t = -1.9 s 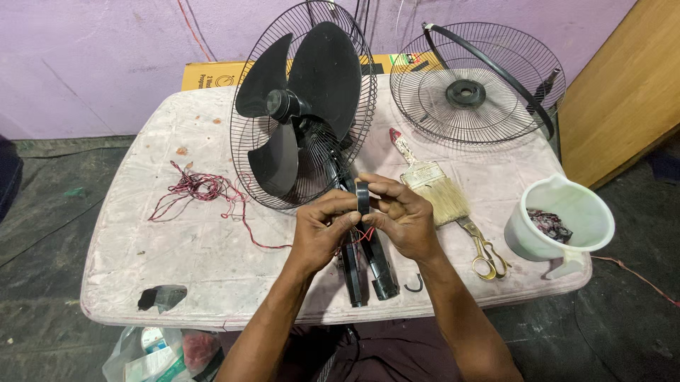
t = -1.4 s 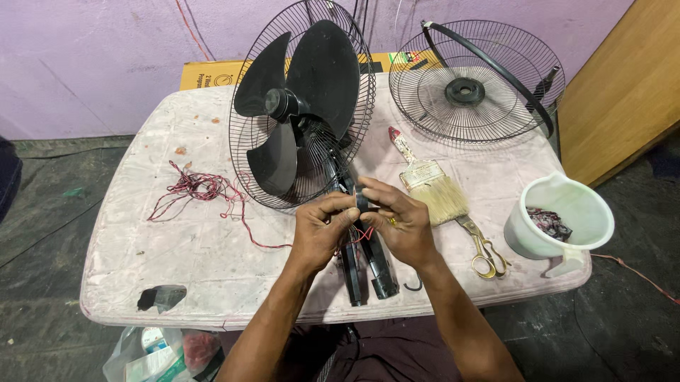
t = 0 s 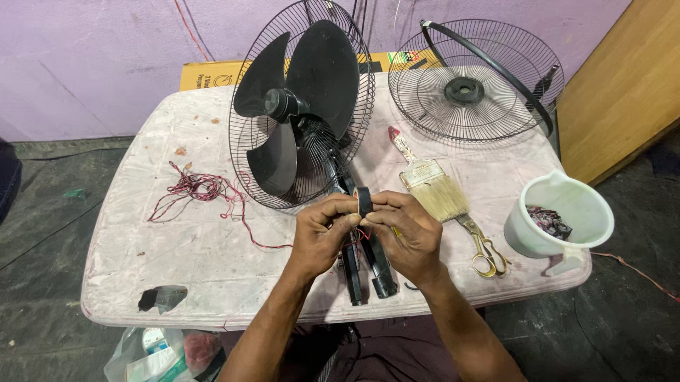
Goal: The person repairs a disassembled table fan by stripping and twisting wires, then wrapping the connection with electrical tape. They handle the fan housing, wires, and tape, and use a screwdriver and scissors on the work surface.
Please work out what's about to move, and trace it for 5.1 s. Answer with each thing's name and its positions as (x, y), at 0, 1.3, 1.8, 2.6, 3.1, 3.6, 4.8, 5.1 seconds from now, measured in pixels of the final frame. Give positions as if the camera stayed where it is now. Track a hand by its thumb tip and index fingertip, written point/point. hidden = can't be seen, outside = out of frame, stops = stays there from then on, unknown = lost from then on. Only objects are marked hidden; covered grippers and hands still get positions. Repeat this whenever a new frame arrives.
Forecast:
black electrical tape roll: (363, 202) (362, 208) (363, 208) (379, 218) (373, 209) (370, 214) stops
left hand: (359, 217)/(366, 210) (358, 229)/(359, 215) (363, 235)/(362, 218) (356, 229)/(361, 210) (364, 227)/(365, 212) (364, 237)/(369, 225) (372, 237)/(371, 221) (374, 238)/(372, 222)
right hand: (362, 224)/(367, 214) (366, 222)/(368, 205) (368, 229)/(369, 219) (390, 200)/(370, 188) (376, 224)/(382, 187) (369, 232)/(416, 191) (381, 229)/(380, 217) (386, 228)/(382, 217)

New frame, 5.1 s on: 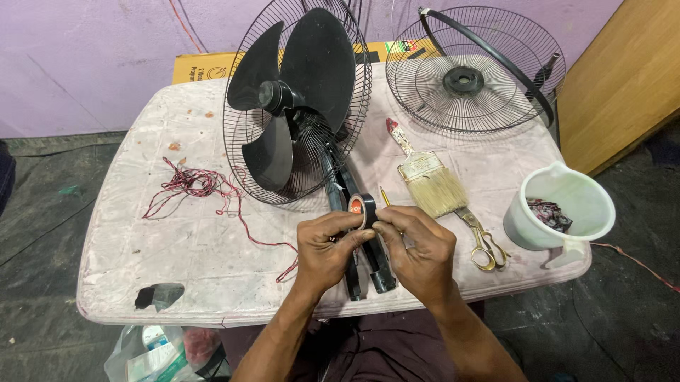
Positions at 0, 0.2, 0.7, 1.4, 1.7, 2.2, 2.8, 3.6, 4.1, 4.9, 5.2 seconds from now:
black electrical tape roll: (362, 211) (361, 211) (364, 212) (365, 226) (366, 233) (368, 242) (370, 244) stops
left hand: (370, 234)/(367, 218) (370, 234)/(367, 218) (370, 237)/(367, 220) (352, 225)/(361, 209) (359, 226)/(367, 212) (362, 233)/(372, 219) (368, 237)/(378, 222) (370, 240)/(379, 224) stops
right hand: (381, 225)/(378, 214) (382, 225)/(378, 215) (377, 225)/(380, 218) (363, 245)/(378, 220) (361, 265)/(373, 231) (372, 264)/(377, 242) (377, 265)/(382, 251) (376, 267)/(384, 254) stops

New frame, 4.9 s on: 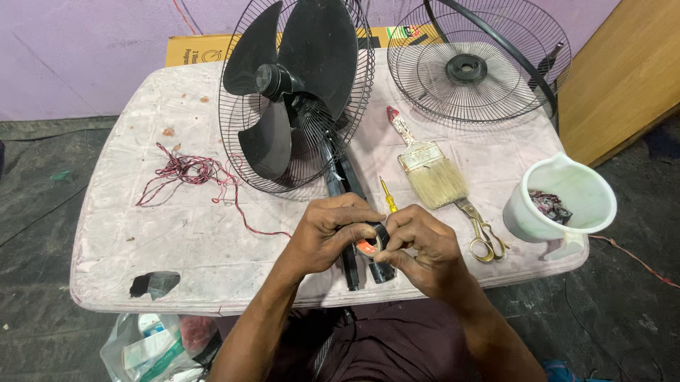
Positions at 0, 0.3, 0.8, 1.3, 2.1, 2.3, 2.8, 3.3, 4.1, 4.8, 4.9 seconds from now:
black electrical tape roll: (372, 239) (371, 239) (373, 243) (372, 244) (362, 246) (362, 250) (364, 256) (367, 260) (370, 273) (384, 261) (384, 262)
tangled red and black wire: (195, 172) (195, 171) (195, 172) (195, 172) (194, 172) (194, 173) (197, 171) (201, 171) (204, 174) (211, 171) (210, 172)
left hand: (373, 230)/(384, 216) (374, 232)/(383, 220) (376, 235)/(386, 220) (378, 237)/(388, 224) (372, 233)/(378, 229) (373, 237)/(379, 233) (378, 242)/(384, 240) (379, 246)/(388, 246) (384, 257)/(382, 237) (376, 260)/(382, 244) (373, 256)/(380, 241)
right hand: (376, 258)/(388, 248) (377, 259)/(388, 248) (378, 264)/(391, 245) (379, 266)/(392, 251) (386, 248)/(399, 222) (385, 249)/(400, 221) (386, 252)/(403, 235) (393, 258)/(408, 236) (394, 271)/(391, 231) (399, 284)/(404, 255) (390, 284)/(393, 253)

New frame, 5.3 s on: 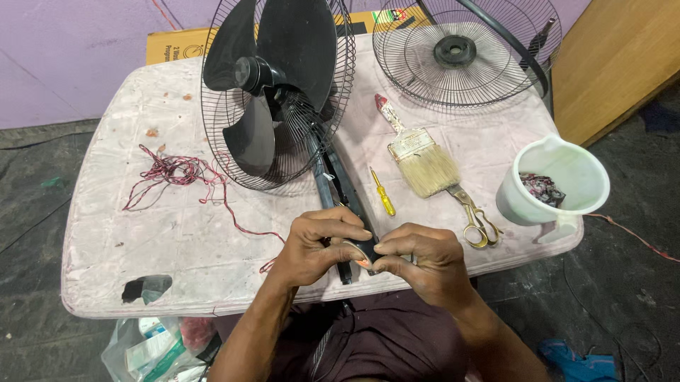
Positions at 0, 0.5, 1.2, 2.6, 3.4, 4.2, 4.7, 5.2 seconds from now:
black electrical tape roll: (362, 253) (365, 255) (365, 256) (370, 263) (366, 263) (373, 266) (358, 252) (351, 249)
tangled red and black wire: (181, 172) (183, 172) (185, 171) (187, 173) (188, 174) (197, 172) (190, 178) (166, 182)
left hand: (361, 256)/(367, 236) (366, 260)/(373, 241) (366, 260)/(373, 244) (370, 265)/(378, 248) (369, 263)/(376, 247) (373, 267)/(384, 250) (360, 254)/(367, 236) (352, 247)/(353, 230)
right hand: (374, 267)/(378, 251) (379, 269)/(387, 255) (379, 269)/(387, 260) (381, 276)/(393, 262) (387, 271)/(386, 261) (395, 270)/(399, 264) (382, 257)/(388, 253) (375, 252)/(377, 250)

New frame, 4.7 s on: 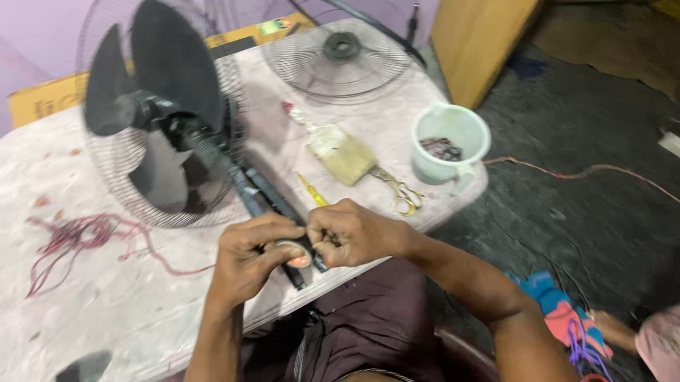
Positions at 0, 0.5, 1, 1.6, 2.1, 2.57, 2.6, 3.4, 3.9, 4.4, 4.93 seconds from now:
black electrical tape roll: (296, 251) (291, 251) (291, 249) (278, 250) (269, 239) (275, 242) (278, 234) (337, 171) (318, 167) (297, 152) (301, 158)
tangled red and black wire: (89, 232) (63, 246) (68, 244) (85, 241) (67, 244) (60, 244) (60, 241) (76, 227) (81, 221) (74, 229) (67, 227)
left hand: (300, 253)/(300, 234) (291, 249)/(288, 233) (290, 246)/(288, 231) (278, 241)/(277, 227) (262, 235)/(262, 220) (267, 236)/(260, 223) (260, 235)/(253, 223) (221, 313)/(208, 298) (245, 266)/(244, 253) (254, 265)/(246, 251) (254, 259)/(249, 249)
right hand: (321, 248)/(324, 243) (314, 246)/(315, 244) (313, 247)/(307, 240) (299, 253)/(298, 247) (317, 230)/(303, 180) (274, 267)/(261, 210) (277, 258)/(267, 205) (333, 179)/(331, 157) (313, 175)/(309, 159) (289, 173)/(291, 139) (290, 173)/(294, 144)

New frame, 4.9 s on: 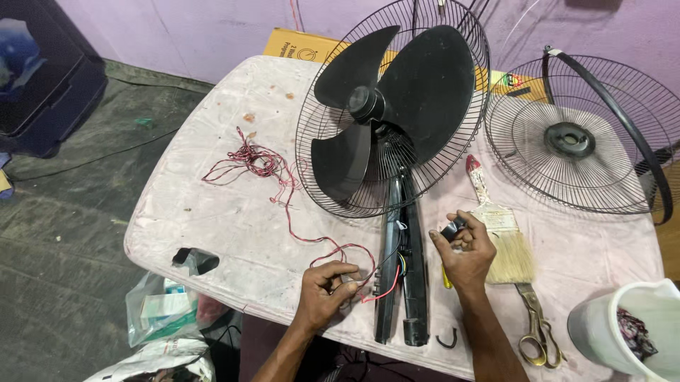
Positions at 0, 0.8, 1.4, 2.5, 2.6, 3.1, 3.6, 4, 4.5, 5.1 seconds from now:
left hand: (354, 285)/(356, 272) (354, 276)/(356, 270) (354, 279)/(354, 270) (354, 279)/(355, 271) (354, 279)/(355, 271) (353, 280)/(354, 271) (352, 284)/(351, 270) (393, 204)/(364, 141) (461, 168)/(457, 116) (464, 106)/(450, 65)

